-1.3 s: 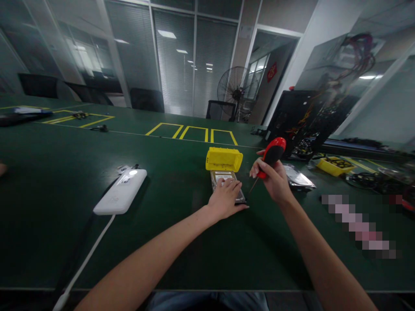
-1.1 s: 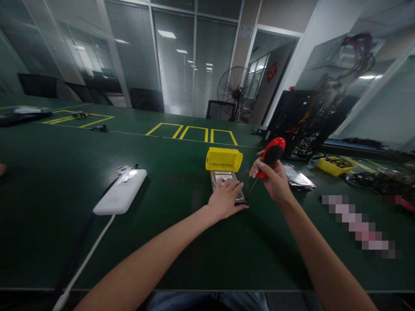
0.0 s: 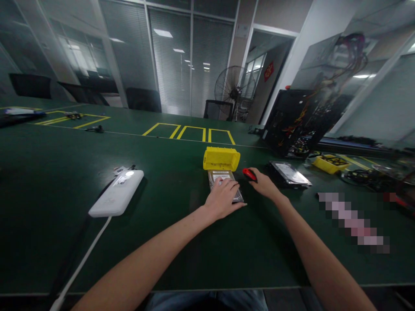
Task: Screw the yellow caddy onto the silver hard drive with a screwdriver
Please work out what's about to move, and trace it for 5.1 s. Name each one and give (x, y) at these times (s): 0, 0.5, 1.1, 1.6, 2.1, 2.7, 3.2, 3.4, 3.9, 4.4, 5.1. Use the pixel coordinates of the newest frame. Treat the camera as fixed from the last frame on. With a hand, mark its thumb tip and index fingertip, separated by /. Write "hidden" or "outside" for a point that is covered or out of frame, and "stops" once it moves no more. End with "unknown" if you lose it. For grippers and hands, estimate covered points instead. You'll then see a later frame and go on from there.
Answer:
left hand: (249, 205)/(241, 185) (247, 202)/(245, 195) (212, 167)/(215, 178) (205, 165)/(208, 177) (206, 166)/(211, 175) (223, 174)/(222, 177) (224, 175)/(225, 175) (223, 174)/(225, 171) (228, 181)/(229, 177) (224, 181)/(228, 178) (224, 180)/(228, 177)
right hand: (252, 181)/(249, 169) (246, 187)/(243, 186) (245, 190)/(241, 190) (250, 191)/(243, 190) (241, 183)/(234, 181) (241, 183)/(233, 178) (240, 184)/(233, 180) (240, 185)/(233, 180) (241, 184)/(235, 180) (243, 184)/(236, 182) (243, 185)/(236, 183)

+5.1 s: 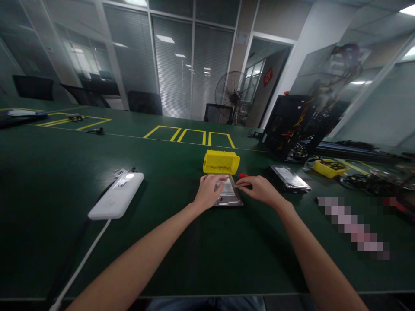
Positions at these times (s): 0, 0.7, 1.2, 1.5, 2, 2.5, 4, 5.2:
left hand: (224, 183)/(228, 181) (222, 179)/(225, 179) (222, 179)/(225, 179) (223, 178)/(225, 178) (223, 177)/(225, 178) (223, 178)/(225, 178) (222, 178)/(227, 180) (239, 205)/(240, 190)
right hand: (242, 189)/(236, 187) (240, 186)/(235, 185) (240, 184)/(234, 184) (241, 186)/(235, 184) (240, 187)/(236, 188) (239, 188)/(235, 190) (242, 187)/(235, 186) (251, 180)/(251, 176)

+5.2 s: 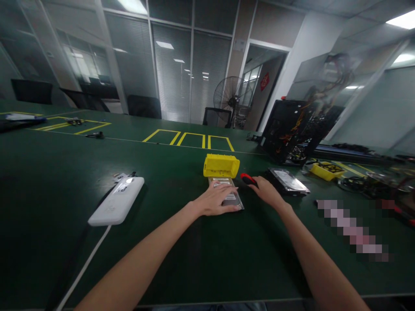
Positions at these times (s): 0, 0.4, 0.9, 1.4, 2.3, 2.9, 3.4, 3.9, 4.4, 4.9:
red and black screwdriver: (250, 181) (256, 157) (256, 161) (256, 161) (255, 162) (250, 157) (244, 156) (246, 155) stops
right hand: (250, 184)/(250, 179) (253, 158)/(262, 150) (253, 162)/(261, 155) (253, 162)/(261, 155) (251, 162)/(260, 154) (243, 156)/(254, 149) (238, 155)/(247, 136) (243, 141)/(249, 136) (250, 141)/(253, 140) (253, 138)/(250, 138)

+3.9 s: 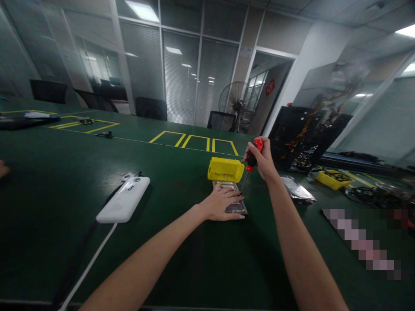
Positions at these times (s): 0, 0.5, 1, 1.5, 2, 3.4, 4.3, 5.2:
right hand: (249, 146)/(255, 141) (256, 147)/(260, 145) (260, 144)/(257, 144) (256, 143)/(249, 144) (262, 140)/(252, 142) (253, 144)/(254, 147) (261, 142)/(251, 144) (256, 143)/(256, 147)

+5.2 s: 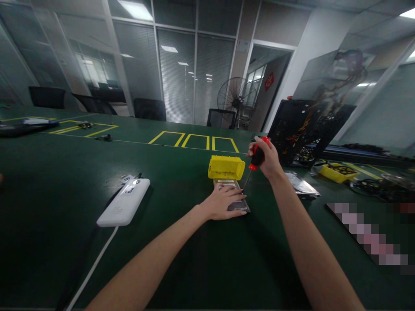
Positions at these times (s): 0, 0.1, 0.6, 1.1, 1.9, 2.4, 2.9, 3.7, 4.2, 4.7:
red and black screwdriver: (256, 159) (256, 160) (256, 160) (253, 159) (258, 159) (269, 174) (257, 191) (258, 190) (259, 183) (269, 162)
right hand: (256, 139)/(256, 143) (256, 140)/(258, 144) (258, 139)/(258, 144) (256, 139)/(253, 141) (256, 141)/(262, 140) (258, 154)/(265, 152) (245, 180)/(249, 178) (247, 181)/(249, 176) (254, 178)/(257, 166) (264, 160)/(281, 146)

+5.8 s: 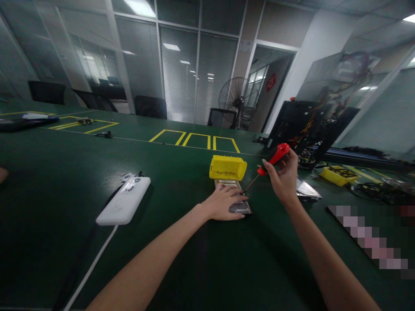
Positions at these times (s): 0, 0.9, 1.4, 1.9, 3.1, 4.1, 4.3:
red and black screwdriver: (268, 164) (258, 160) (254, 159) (257, 160) stops
right hand: (263, 163)/(280, 147) (254, 156)/(260, 148) (248, 153)/(249, 146) (258, 144)/(258, 145) (254, 143)/(260, 145) (264, 138)/(261, 141) (265, 138)/(258, 141)

